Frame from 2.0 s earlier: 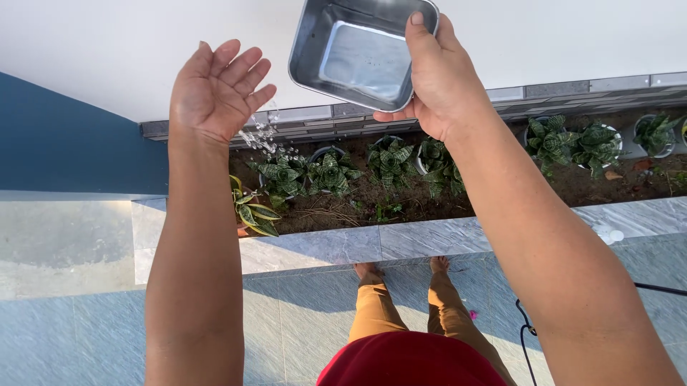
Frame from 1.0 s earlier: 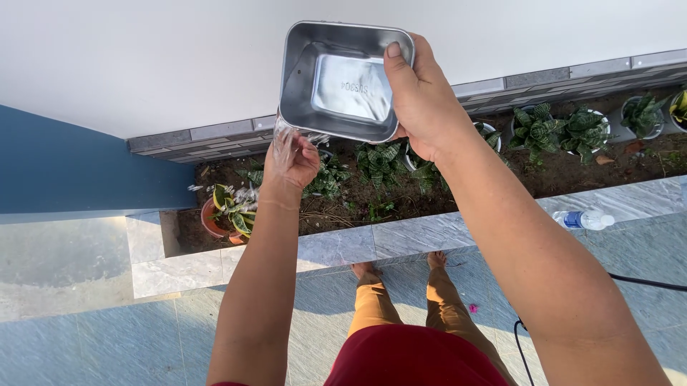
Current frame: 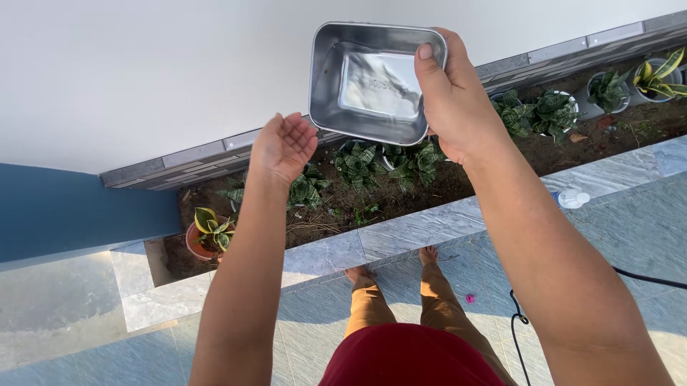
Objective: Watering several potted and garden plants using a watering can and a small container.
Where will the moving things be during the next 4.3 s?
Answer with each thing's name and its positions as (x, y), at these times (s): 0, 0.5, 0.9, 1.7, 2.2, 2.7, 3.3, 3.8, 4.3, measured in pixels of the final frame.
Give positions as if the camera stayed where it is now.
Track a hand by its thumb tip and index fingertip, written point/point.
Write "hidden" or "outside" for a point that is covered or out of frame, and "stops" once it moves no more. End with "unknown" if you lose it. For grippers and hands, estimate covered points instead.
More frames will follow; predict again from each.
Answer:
rectangular stainless steel container: (377, 83) (452, 66) (502, 82) (542, 73) (659, 88) (589, 107) (620, 83) (570, 101) (461, 98)
left hand: (278, 114)/(299, 118) (348, 102)/(360, 113) (345, 37)/(376, 47) (399, 111)/(405, 118) (507, 25)/(537, 45) (446, 107)/(464, 118) (435, 88)/(451, 101) (393, 77)/(406, 97) (363, 128)/(374, 136)
right hand: (426, 48)/(421, 32) (517, 38)/(503, 26) (576, 64)/(550, 60) (624, 59)/(599, 46) outside (668, 95)/(649, 77) outside/(685, 62) (651, 90)/(634, 74) (517, 75)/(510, 51)

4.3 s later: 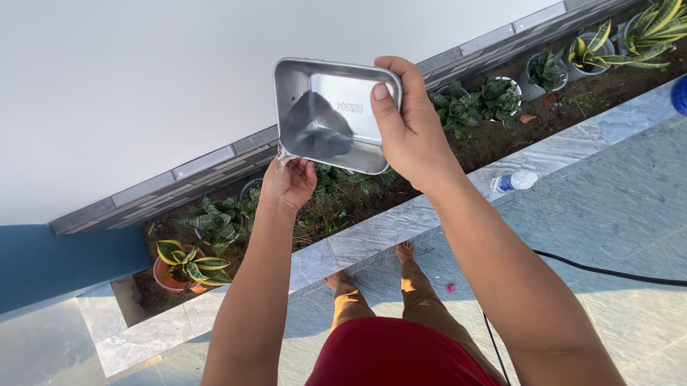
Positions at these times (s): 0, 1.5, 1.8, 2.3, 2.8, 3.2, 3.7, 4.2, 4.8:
rectangular stainless steel container: (336, 115) (98, 220) (115, 192) (150, 196) (94, 256) outside outside outside outside
left hand: (289, 145)/(299, 152) (156, 218)/(163, 209) (65, 230)/(84, 223) (3, 240)/(48, 228) (28, 289)/(17, 237) outside outside outside outside
right hand: (376, 89)/(375, 65) (97, 192)/(113, 156) (118, 161)/(136, 133) (157, 166)/(172, 145) (148, 196)/(132, 217) (106, 283)/(103, 293) outside outside (36, 257)/(37, 267)

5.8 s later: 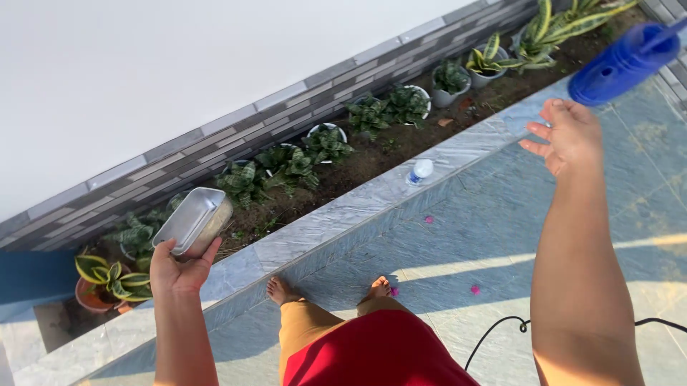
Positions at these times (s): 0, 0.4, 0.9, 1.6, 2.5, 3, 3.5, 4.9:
rectangular stainless steel container: (194, 222) (296, 185) (391, 133) (538, 66) (566, 80) (581, 71) (596, 78) (686, 6)
blue plastic watering can: (625, 62) (625, 62) (625, 62) (625, 62) (625, 62) (612, 69) (623, 59) outside
left hand: (175, 239)/(183, 233) (282, 197)/(287, 199) (379, 138)/(380, 144) (535, 70)/(527, 80) (569, 80)/(543, 80) (588, 70)/(559, 70) (605, 77)/(577, 79) outside/(654, 10)
right hand: (551, 104)/(545, 104) outside outside outside outside (682, 14)/(671, 30) outside/(681, 9) outside

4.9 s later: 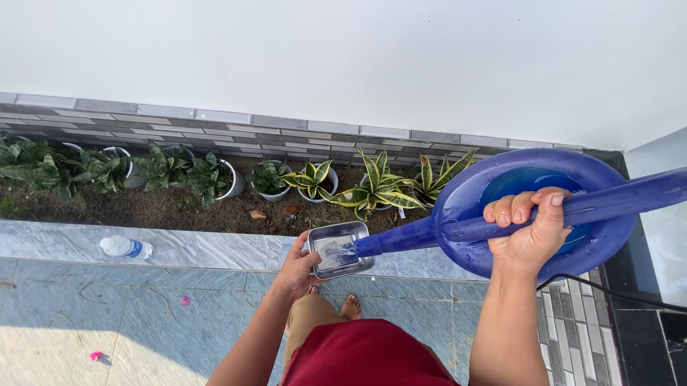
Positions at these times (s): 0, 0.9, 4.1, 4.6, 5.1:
rectangular stainless steel container: (340, 249) (330, 219) hidden outside outside
blue plastic watering can: (534, 214) (536, 192) hidden hidden hidden
left hand: (320, 260)/(314, 231) (311, 234)/(305, 210) unknown
right hand: (564, 196)/(537, 206) (593, 160)/(556, 166) outside outside outside

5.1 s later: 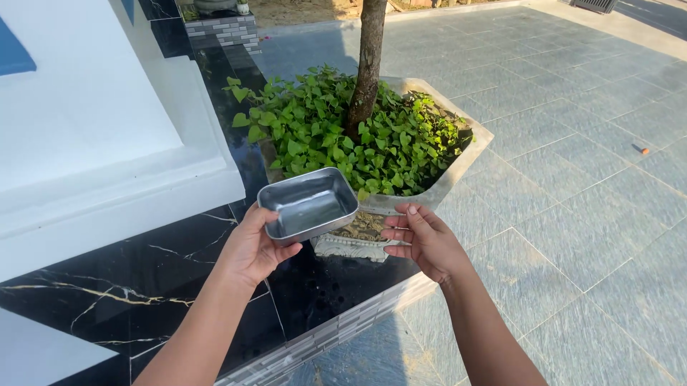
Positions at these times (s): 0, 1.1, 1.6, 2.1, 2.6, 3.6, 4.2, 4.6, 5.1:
rectangular stainless steel container: (308, 205) (414, 115) (402, 110) (421, 110) (405, 113) (425, 124) (414, 120) (435, 125) (402, 121)
left hand: (274, 214)/(275, 195) (348, 137)/(358, 140) (351, 139)/(360, 135) (346, 135)/(357, 134) (343, 146)/(355, 139) (343, 137)/(354, 138) (334, 145)/(342, 143) unknown
right hand: (412, 207)/(395, 208) (437, 104)/(429, 106) (426, 99)/(424, 103) (445, 101)/(444, 103) (430, 104)/(430, 110) (449, 114)/(446, 118) (439, 113)/(438, 118) (460, 119)/(456, 122) (423, 110)/(425, 112)

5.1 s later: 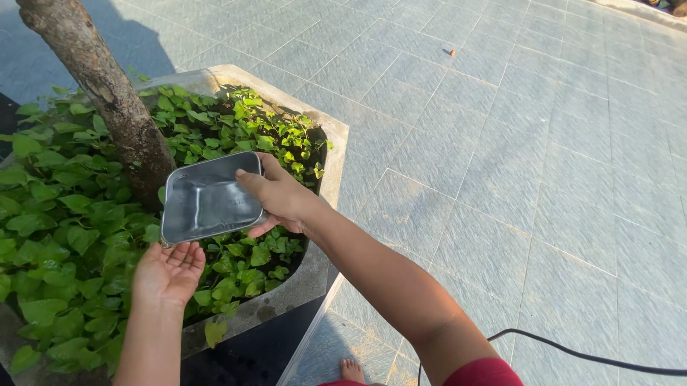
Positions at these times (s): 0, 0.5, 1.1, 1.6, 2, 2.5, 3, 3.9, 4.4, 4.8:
rectangular stainless steel container: (214, 197) (250, 182) (217, 199) (233, 187) (255, 182) (223, 196) (286, 186) (266, 161) (313, 172) (306, 180)
left hand: (157, 240)/(174, 239) (117, 178)/(148, 187) (136, 236)/(162, 236) (101, 212)/(127, 218) unknown
right hand: (237, 173)/(244, 159) (278, 165)/(279, 161) (240, 176)/(246, 163) (258, 168)/(262, 162) (281, 164)/(283, 161) (247, 171)/(255, 160) (312, 168)/(311, 166) (290, 138)/(292, 126) (338, 153)/(342, 149) (330, 163)/(334, 155)

